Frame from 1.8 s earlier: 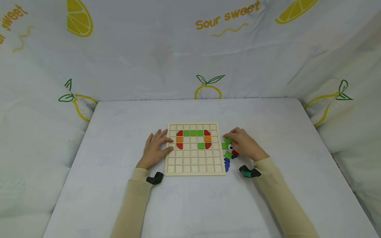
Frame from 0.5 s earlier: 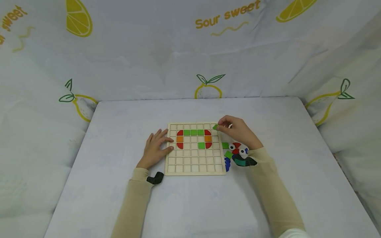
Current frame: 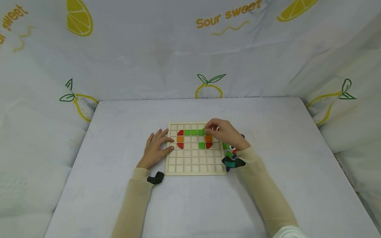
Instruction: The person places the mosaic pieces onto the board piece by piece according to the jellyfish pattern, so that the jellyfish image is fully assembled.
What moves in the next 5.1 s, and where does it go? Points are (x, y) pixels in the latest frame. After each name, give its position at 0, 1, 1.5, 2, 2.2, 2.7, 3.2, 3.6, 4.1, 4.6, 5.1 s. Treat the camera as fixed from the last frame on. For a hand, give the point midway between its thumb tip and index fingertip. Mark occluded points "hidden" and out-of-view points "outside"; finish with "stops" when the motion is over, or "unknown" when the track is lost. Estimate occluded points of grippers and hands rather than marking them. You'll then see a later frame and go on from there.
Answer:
green square tile: (204, 131) (194, 143) stops
green square tile: (226, 146) (226, 146) (226, 146) (226, 146) (226, 146) (226, 146) (226, 146) (225, 145) (226, 142) (213, 135) (196, 138)
right hand: (209, 132) (198, 143) (197, 145) (198, 145) (198, 143) (209, 135) (224, 138) (230, 145) (230, 143) (216, 137) (198, 140)

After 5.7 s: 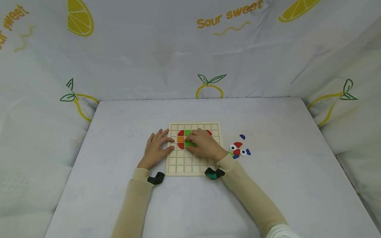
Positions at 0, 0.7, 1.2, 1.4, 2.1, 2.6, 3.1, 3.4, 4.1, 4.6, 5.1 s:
white eye tile: (233, 147) (233, 147) (233, 147) (233, 147) (233, 147) (231, 142) (230, 136) (229, 135) (214, 132) (204, 136) (202, 138)
right hand: (190, 146) (190, 147) (192, 145) (199, 140) (233, 135) (235, 137) (235, 138) (233, 136) (217, 134) (207, 138) (205, 139)

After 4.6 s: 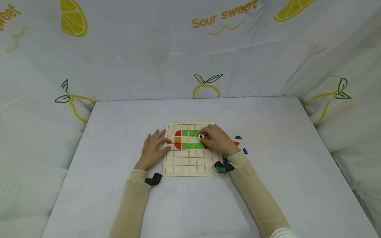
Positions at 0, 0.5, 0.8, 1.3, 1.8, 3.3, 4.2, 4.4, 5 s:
white eye tile: (241, 151) (241, 151) (241, 151) (241, 151) (241, 151) (241, 151) (241, 150) (240, 149) (223, 137)
right hand: (204, 138) (201, 139) (201, 139) (201, 139) (201, 139) (243, 149) (244, 152) (244, 151) (226, 140)

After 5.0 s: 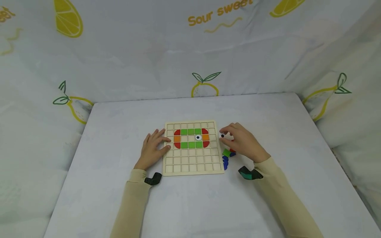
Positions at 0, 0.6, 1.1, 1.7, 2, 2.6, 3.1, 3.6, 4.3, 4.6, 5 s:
white eye tile: (222, 136) (203, 126) (191, 127) (184, 134) (184, 138) stops
right hand: (225, 138) (205, 128) (193, 128) (185, 136) (186, 138) (185, 140) (186, 138) (187, 137) (200, 128) (215, 129) (227, 136)

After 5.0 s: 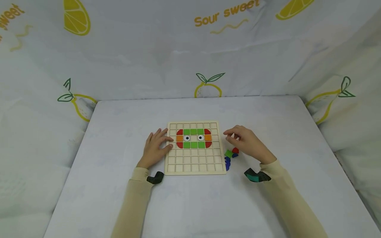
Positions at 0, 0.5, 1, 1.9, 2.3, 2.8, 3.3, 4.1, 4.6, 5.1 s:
green square tile: (229, 153) (229, 153) (228, 153) (227, 154) (223, 143) (206, 140) (195, 145) (194, 152) stops
right hand: (230, 137) (235, 147) (235, 153) (234, 154) (230, 143) (212, 140) (199, 145) (198, 151) (198, 152) (205, 149)

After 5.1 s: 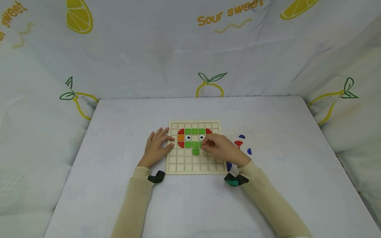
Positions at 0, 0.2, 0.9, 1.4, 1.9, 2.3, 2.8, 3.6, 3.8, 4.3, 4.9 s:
red quarter-circle tile: (239, 143) (239, 143) (239, 143) (238, 142) (238, 142) (240, 143) (235, 139) (214, 140) (211, 141) (207, 146) (203, 151)
right hand: (207, 149) (216, 145) (239, 144) (242, 145) (243, 145) (244, 146) (238, 141) (218, 140) (215, 141) (211, 148) (207, 151)

